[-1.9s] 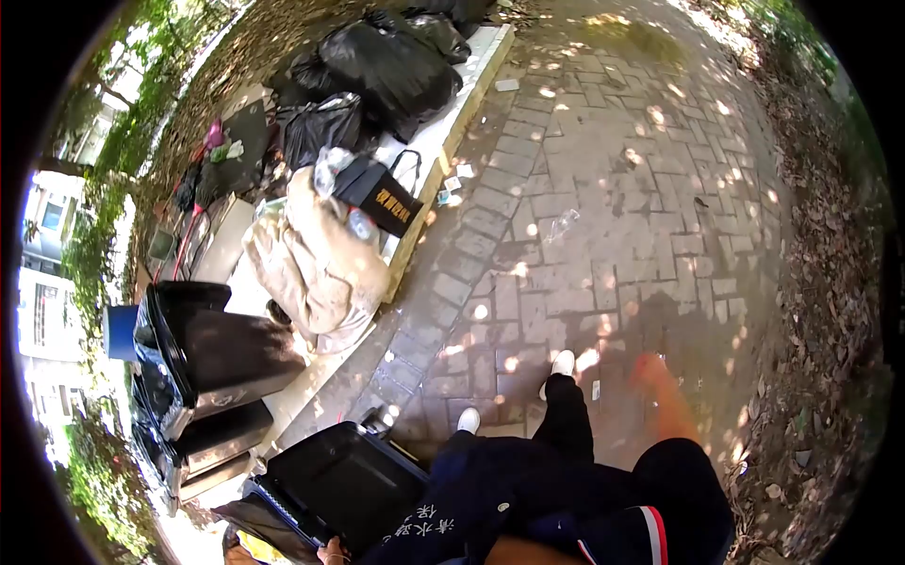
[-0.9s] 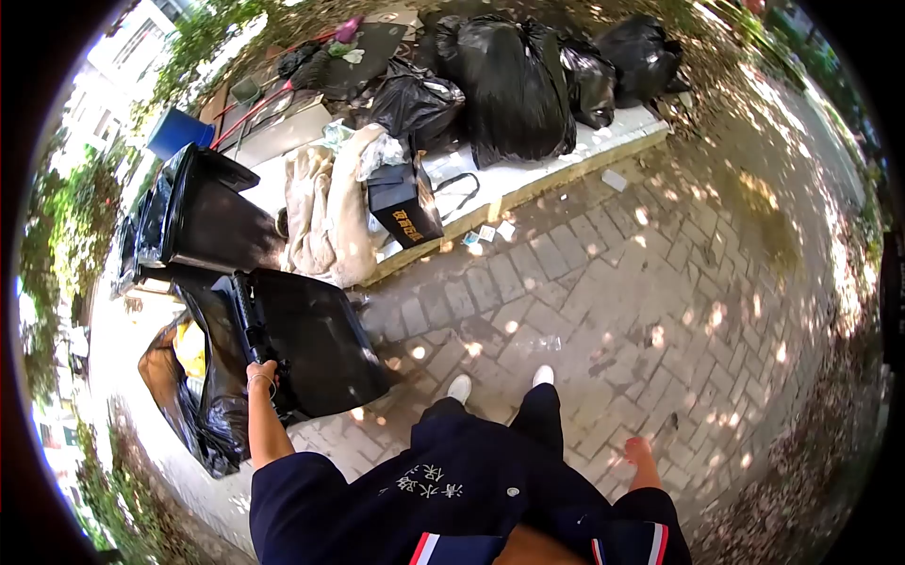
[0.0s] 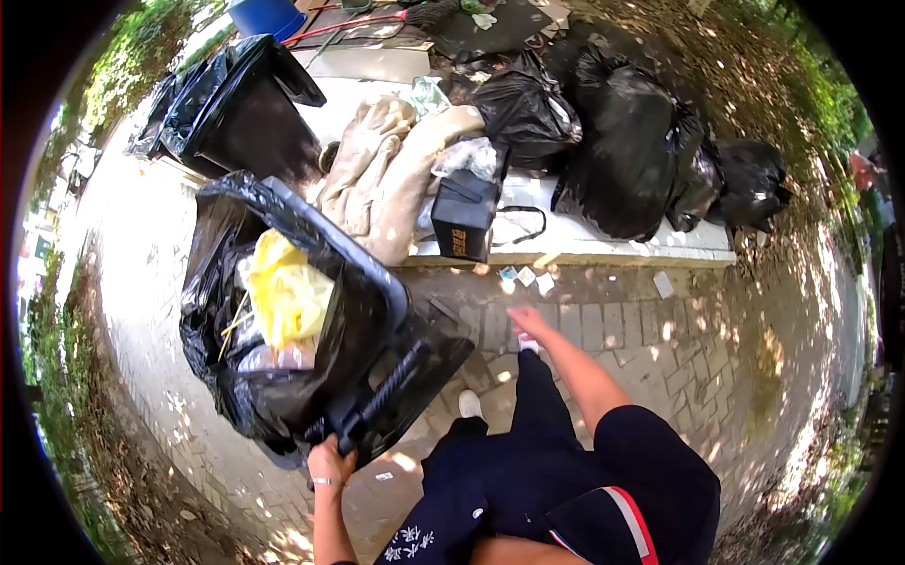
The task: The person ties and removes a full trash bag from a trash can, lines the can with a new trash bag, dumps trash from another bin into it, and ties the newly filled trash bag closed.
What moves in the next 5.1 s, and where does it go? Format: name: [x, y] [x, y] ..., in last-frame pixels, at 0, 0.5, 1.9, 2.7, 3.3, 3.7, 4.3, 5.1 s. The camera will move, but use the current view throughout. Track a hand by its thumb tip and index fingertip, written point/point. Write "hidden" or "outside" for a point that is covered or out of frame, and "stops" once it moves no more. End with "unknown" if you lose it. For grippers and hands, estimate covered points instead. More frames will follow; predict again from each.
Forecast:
black wheeled trash bin: [322, 325] [322, 369] [326, 350] [320, 362] [321, 402] [319, 413] stops
full black trash bag: [276, 318] [252, 359] [271, 353] [291, 363] [296, 426] [291, 453] [273, 432] [297, 432]
black gift bag with gold lettering: [467, 212] [472, 212] [463, 78] stops
yellow plastic bag: [287, 292] [263, 429] [289, 386] [312, 358] [341, 437] [308, 424] stops
left hand: [352, 449]/[339, 450] [347, 477]/[336, 477] [354, 480]/[339, 474] [314, 497]/[308, 494] [400, 533]/[328, 530] [314, 511]/[314, 504] [316, 422]/[313, 422] [294, 420]/[295, 420]
right hand: [507, 312]/[510, 317] [480, 230]/[493, 233] [447, 140]/[445, 142] [352, 336]/[354, 324] [396, 316]/[379, 254] [291, 337]/[288, 327] [302, 443]/[288, 437] [244, 381]/[264, 392]

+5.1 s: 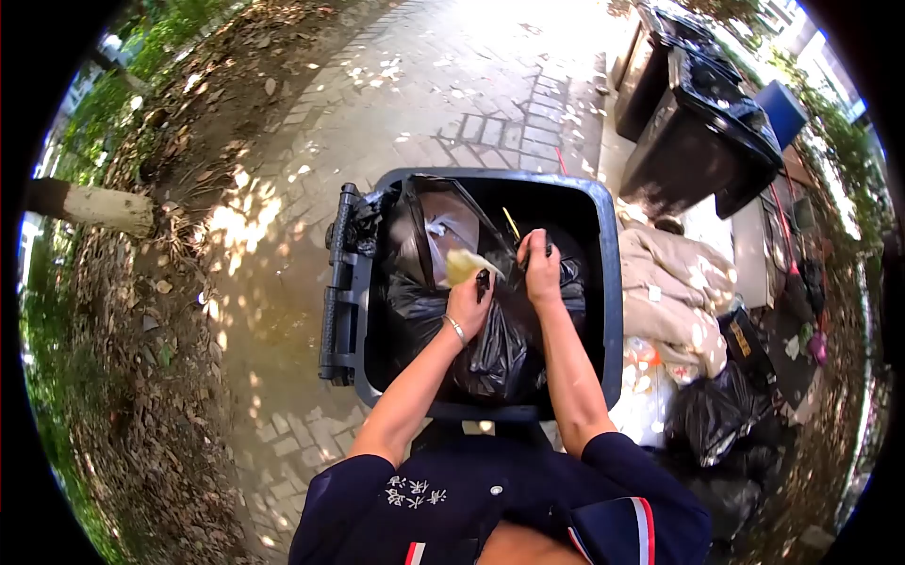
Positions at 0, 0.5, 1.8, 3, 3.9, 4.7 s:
full black trash bag: [481, 290] [480, 299] [497, 325] [414, 331] [518, 329] [453, 304]
yellow plastic bag: [467, 266] [467, 266] [467, 266] [593, 298] [819, 340] [772, 326]
left hand: [491, 282]/[487, 280] [484, 273]/[486, 280] [412, 419]/[416, 405] [374, 435]/[372, 430] [408, 413]/[400, 406] [383, 342]/[377, 370]
right hand: [540, 231]/[525, 252] [466, 329]/[495, 280] [653, 387]/[671, 377] [715, 321]/[734, 310] unknown

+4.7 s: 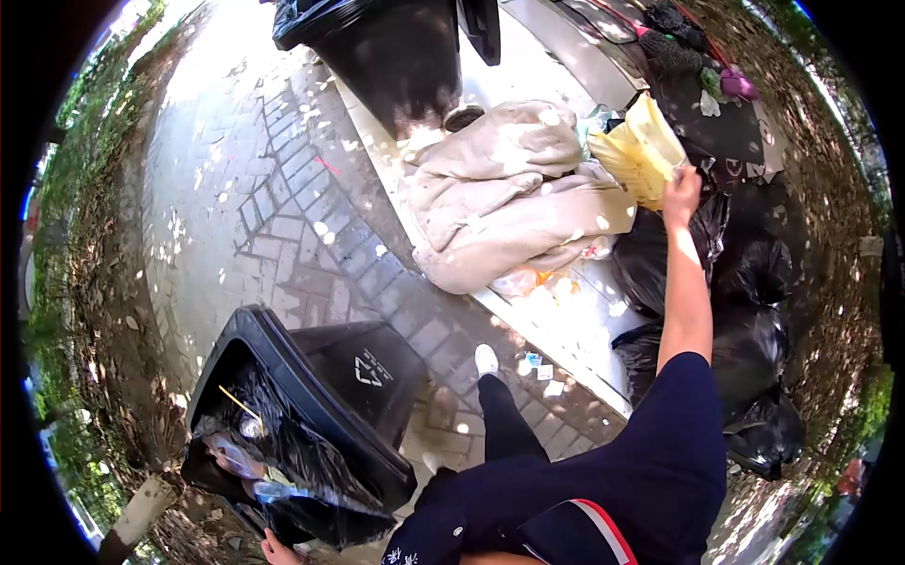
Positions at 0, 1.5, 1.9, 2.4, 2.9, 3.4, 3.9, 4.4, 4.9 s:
full black trash bag: [283, 459] [253, 486] [269, 469] [252, 467] [254, 474] [258, 462] [258, 464] [268, 450] [262, 460]
yellow plastic bag: [639, 153] [608, 149] stops
left hand: [261, 530]/[274, 542] [269, 500]/[258, 481] [220, 498]/[191, 500] [254, 484]/[244, 475] [258, 481]/[251, 478] [261, 486]/[256, 478] [251, 468]/[251, 467] [258, 503]/[242, 491] [263, 480]/[260, 472]
right hand: [671, 182]/[675, 172] [310, 530]/[270, 497] [304, 487]/[292, 482] [276, 478]/[271, 470] [255, 480]/[252, 459] [266, 459]/[263, 451] [258, 471]/[250, 457] [260, 457]/[265, 451] [257, 461]/[255, 453]

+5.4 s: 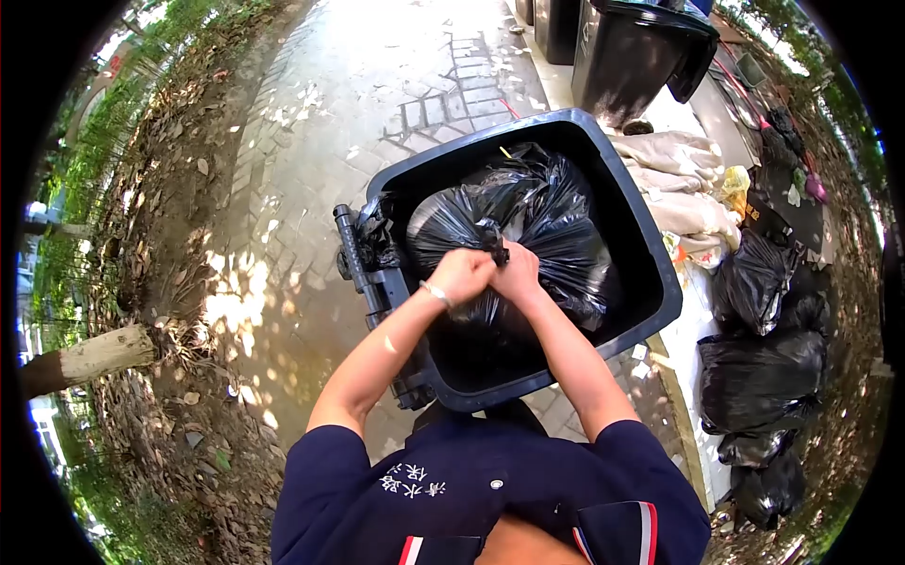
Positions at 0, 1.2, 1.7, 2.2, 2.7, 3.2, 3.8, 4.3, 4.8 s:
black wheeled trash bin: [518, 260] [494, 239] [470, 302] [439, 320] [449, 310] [523, 294] [610, 326] [660, 345] [687, 315]
full black trash bag: [509, 243] [498, 218] [466, 308] [444, 320] [464, 305] [556, 284] [622, 292] [649, 319] [671, 302]
left hand: [485, 268]/[487, 267] [365, 213]/[356, 216] [325, 294]/[312, 286] [309, 358]/[311, 367] [317, 360]/[313, 361] [382, 340]/[376, 343] [520, 350]/[511, 349] [623, 391]/[619, 391] [691, 361]/[687, 356]
right hand: [479, 263]/[490, 249] [446, 190]/[462, 178] [412, 286]/[422, 285] [383, 322]/[391, 311] [396, 308]/[401, 294] [503, 276]/[505, 263] [609, 299]/[611, 307] [642, 329]/[645, 331] [672, 310]/[674, 312]

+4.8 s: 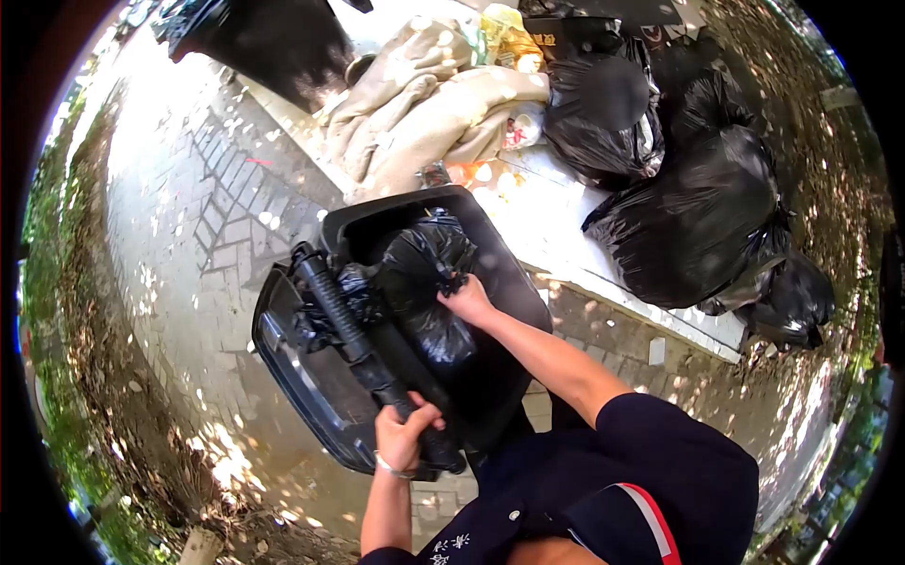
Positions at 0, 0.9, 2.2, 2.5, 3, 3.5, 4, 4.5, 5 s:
black wheeled trash bin: [417, 328] [481, 256] [423, 230] [413, 239] [439, 214] [444, 213] [430, 228] [427, 243] [422, 244]
full black trash bag: [431, 285] [493, 254] [448, 223] [450, 230] [458, 226] [466, 227] [492, 200] [544, 160] [591, 136]
left hand: [431, 408]/[424, 402] [539, 303]/[536, 311] [459, 256]/[454, 271] [462, 263]/[452, 281] [446, 273]/[441, 283] [444, 276]/[440, 285] [447, 281]/[440, 289] [455, 288]/[442, 297] [461, 288]/[445, 297]
right hand: [438, 295]/[446, 291] [510, 257]/[513, 254] [461, 212]/[465, 210] [462, 218]/[464, 219] [481, 233]/[478, 230] [510, 239]/[511, 231] [571, 200]/[573, 200] [658, 148]/[655, 144] [735, 113]/[731, 108]

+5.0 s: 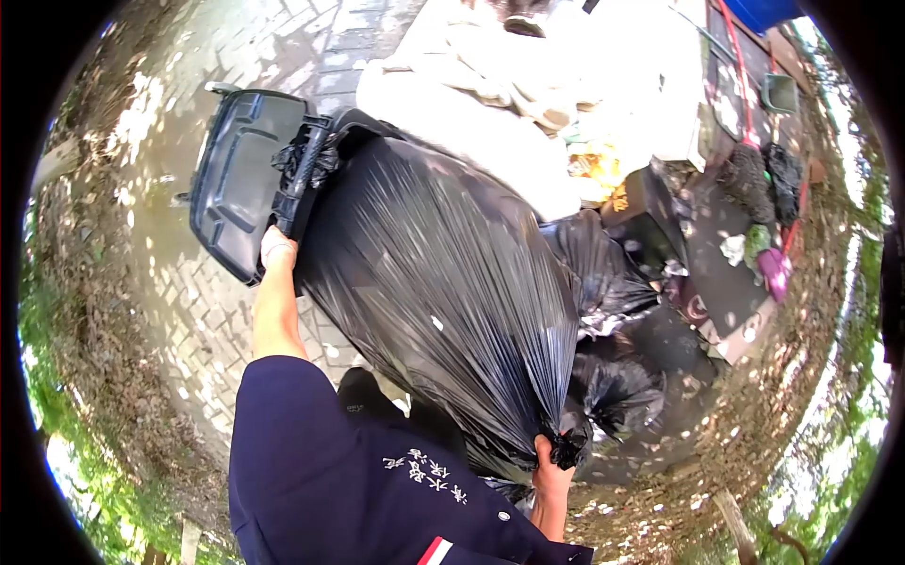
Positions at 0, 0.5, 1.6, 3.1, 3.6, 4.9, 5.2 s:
black wheeled trash bin: [308, 191] [316, 196] [328, 232] stops
full black trash bag: [452, 294] [481, 288] [489, 353] [517, 384] [510, 373] [501, 376] [505, 385]
left hand: [289, 241]/[279, 233] [290, 238]/[281, 232] [505, 338]/[525, 340] [494, 370]/[507, 372] [498, 379]/[506, 374] [493, 370]/[510, 379] [485, 381]/[495, 387]
right hand: [538, 440]/[551, 433] [568, 356]/[590, 350] [493, 379]/[525, 372] [536, 414]/[533, 403] [500, 392]/[523, 381] [461, 387]/[470, 382] [506, 398]/[522, 399]

